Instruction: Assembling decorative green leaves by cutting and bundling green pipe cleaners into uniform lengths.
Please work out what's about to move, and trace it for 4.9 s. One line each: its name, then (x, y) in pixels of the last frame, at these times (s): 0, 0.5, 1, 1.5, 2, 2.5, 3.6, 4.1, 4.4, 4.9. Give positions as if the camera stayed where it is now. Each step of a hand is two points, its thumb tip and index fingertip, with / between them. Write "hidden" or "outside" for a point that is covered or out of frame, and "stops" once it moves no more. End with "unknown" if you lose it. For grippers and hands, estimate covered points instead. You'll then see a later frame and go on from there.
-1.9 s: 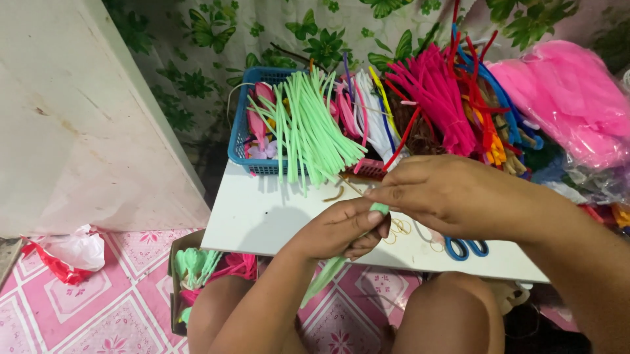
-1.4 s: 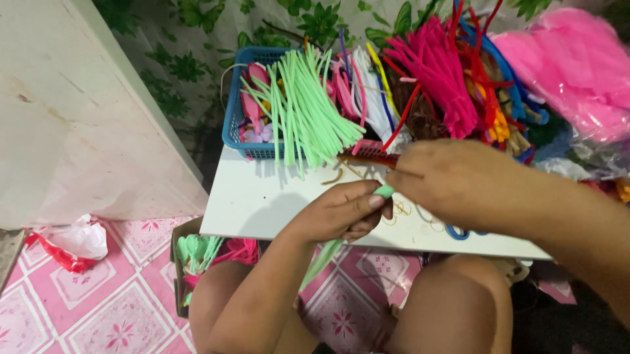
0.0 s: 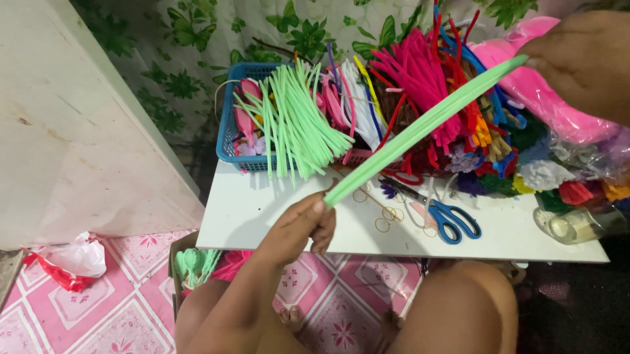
bundle of light green pipe cleaners: (423, 126) (417, 134) (344, 117) (335, 154) (347, 173) (352, 178) (355, 213) (359, 218) (350, 210) (336, 202)
blue-handled scissors: (435, 209) (435, 209) (435, 209) (435, 209) (435, 209) (435, 209) (435, 209) (435, 209) (437, 206) (492, 207)
left hand: (319, 204)/(325, 226) (325, 229)/(327, 235) (352, 213)/(352, 208) (362, 217)/(362, 208) (371, 228)/(374, 219) (371, 226)/(365, 215) (359, 229)/(345, 214) (355, 227)/(352, 227) (347, 215)/(343, 222) (325, 195)/(338, 213)
right hand: (538, 58)/(527, 52) (522, 52)/(516, 42) (402, 168)/(397, 165) (367, 205)/(355, 205) (370, 223)/(358, 214) (365, 230)/(358, 231) (338, 212)/(357, 197) (392, 210)/(392, 205) (439, 230)/(447, 220) (505, 241)/(517, 224)

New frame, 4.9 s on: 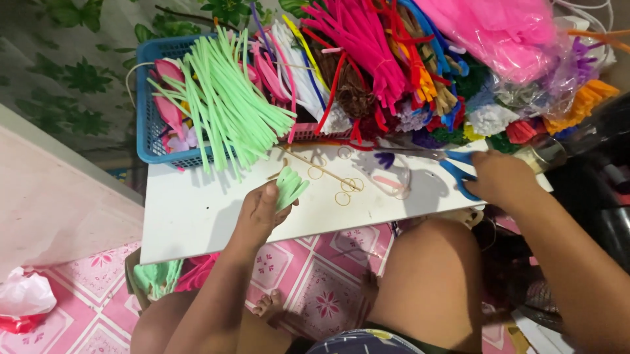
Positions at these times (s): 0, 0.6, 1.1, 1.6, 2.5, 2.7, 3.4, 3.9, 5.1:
bundle of light green pipe cleaners: (288, 188) (288, 203) (310, 230) (316, 229) (325, 235) (322, 232) (289, 211) (296, 211) (301, 230)
blue-handled scissors: (448, 159) (378, 274) (340, 291) (353, 286) (347, 294) (354, 299) (332, 202) (284, 200) (284, 200)
small purple pipe cleaner flower: (385, 159) (385, 159) (385, 159) (385, 159) (385, 159) (385, 159) (385, 159) (378, 170) (271, 89)
left hand: (272, 185)/(295, 198) (273, 200)/(286, 216) (304, 232)/(294, 239) (311, 227)/(292, 242) (320, 231)/(299, 243) (315, 232)/(296, 241) (294, 226)/(276, 221) (292, 224)/(285, 217) (303, 242)/(302, 237)
right hand: (468, 184)/(477, 164) (401, 314)/(393, 285) (391, 330)/(369, 301) (401, 317)/(389, 304) (401, 309)/(393, 305) (402, 306)/(413, 310) (358, 215)/(366, 200) (385, 174)/(379, 167) (328, 231)/(303, 218)

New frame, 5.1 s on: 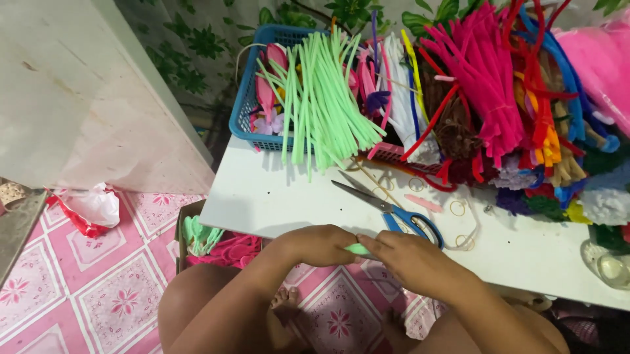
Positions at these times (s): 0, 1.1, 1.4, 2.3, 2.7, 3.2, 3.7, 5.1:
bundle of light green pipe cleaners: (357, 249) (341, 207) stops
light green pipe cleaner: hidden hidden hidden (377, 176) (385, 113) (353, 126) (314, 146) (315, 202)
left hand: (353, 261)/(351, 253) (282, 196)/(283, 179) (283, 188)/(284, 174) (290, 177)/(297, 164) (315, 190)/(312, 186) (357, 198)/(355, 200) (352, 205)/(350, 202) (309, 190)/(314, 187)
right hand: (383, 260)/(361, 236) (330, 158)/(325, 148) (332, 159)/(340, 154) (463, 197)/(464, 188) (432, 182)/(435, 174) (367, 206)/(367, 204) (364, 212)/(361, 222) (359, 212)/(359, 207)

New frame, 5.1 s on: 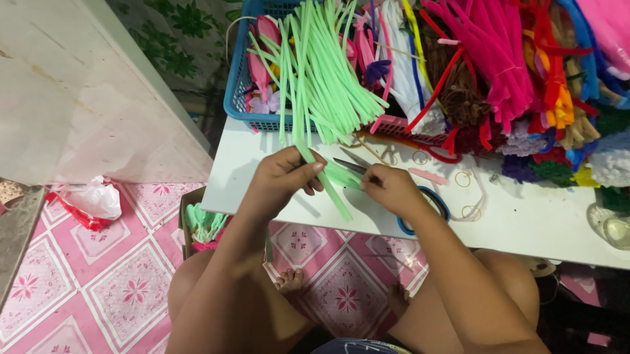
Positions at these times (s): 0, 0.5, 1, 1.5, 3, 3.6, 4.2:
light green pipe cleaner: (323, 180) (355, 188) (355, 187) (326, 170) (365, 180) (299, 153) (267, 132)
left hand: (316, 168)/(321, 166) (344, 176)/(347, 172) (347, 175)/(349, 170) (348, 176)/(344, 154) (368, 161)/(366, 163) (306, 149)/(310, 155) (275, 134)/(286, 127)
right hand: (366, 190)/(365, 185) (374, 202)/(372, 190) (371, 200)/(368, 193) (376, 205)/(372, 208) (355, 186)/(360, 195) (339, 167)/(333, 161) (347, 63)/(328, 58)

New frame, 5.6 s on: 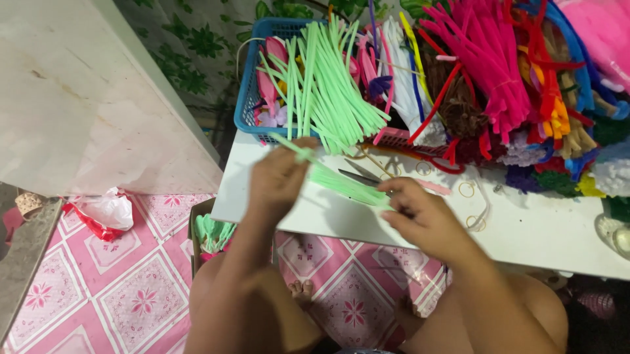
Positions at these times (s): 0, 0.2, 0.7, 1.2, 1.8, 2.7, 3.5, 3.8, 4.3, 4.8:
light green pipe cleaner: (304, 155) (276, 149) (376, 198) (381, 209) (375, 208) (379, 250) (370, 258) (368, 257) (367, 262) (382, 235)
light green pipe cleaner: (335, 173) (344, 173) (390, 238) (385, 248) (378, 247) (430, 181) (484, 196) (491, 195) (488, 236) (410, 190)
left hand: (308, 161)/(318, 156) (282, 153)/(292, 146) (367, 200)/(357, 203) (377, 207)/(370, 209) (369, 207)/(366, 204) (387, 244)/(373, 249) (384, 243)/(376, 251) (383, 241)/(378, 250) (384, 245)/(375, 251) (388, 239)/(387, 245)
right hand: (388, 218)/(383, 190) (445, 200)/(440, 184) (420, 183)/(408, 179) (383, 193)/(375, 180) (380, 195)/(370, 185) (410, 219)/(388, 194) (403, 241)/(412, 237) (398, 240)/(410, 236) (398, 242)/(398, 236) (403, 238)/(407, 245)

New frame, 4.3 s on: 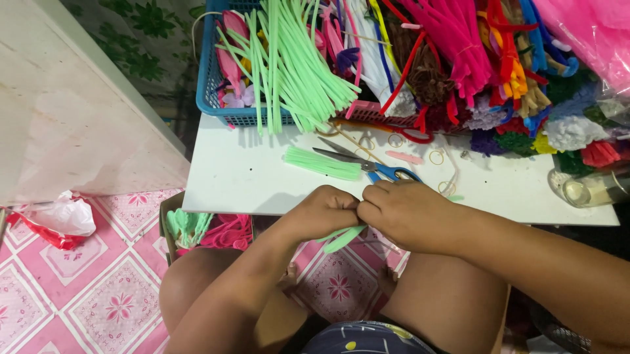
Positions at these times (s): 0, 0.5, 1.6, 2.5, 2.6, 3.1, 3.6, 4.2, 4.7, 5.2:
light green pipe cleaner: (342, 238) (354, 209) (346, 206) (351, 178) (350, 178) (362, 179) (375, 177) (366, 180) (356, 192) (362, 210)
light green pipe cleaner: (453, 199) (377, 162) (361, 195) hidden hidden hidden hidden hidden hidden hidden
left hand: (357, 220)/(349, 226) (360, 212)/(359, 218) (347, 200)/(344, 202) (340, 177)/(340, 171) (343, 173)/(344, 163) (346, 188)/(345, 189) (366, 186)/(359, 187) (382, 184)/(395, 177) (347, 202)/(347, 186) (364, 221)/(355, 226)
right hand: (369, 214)/(369, 209) (374, 210)/(378, 217) (372, 195)/(376, 193) (365, 183)/(369, 183) (365, 184)/(367, 185) (376, 175)/(379, 179) (364, 206)/(358, 201) (356, 218)/(349, 218) (368, 205)/(380, 210) (381, 206)/(359, 183)

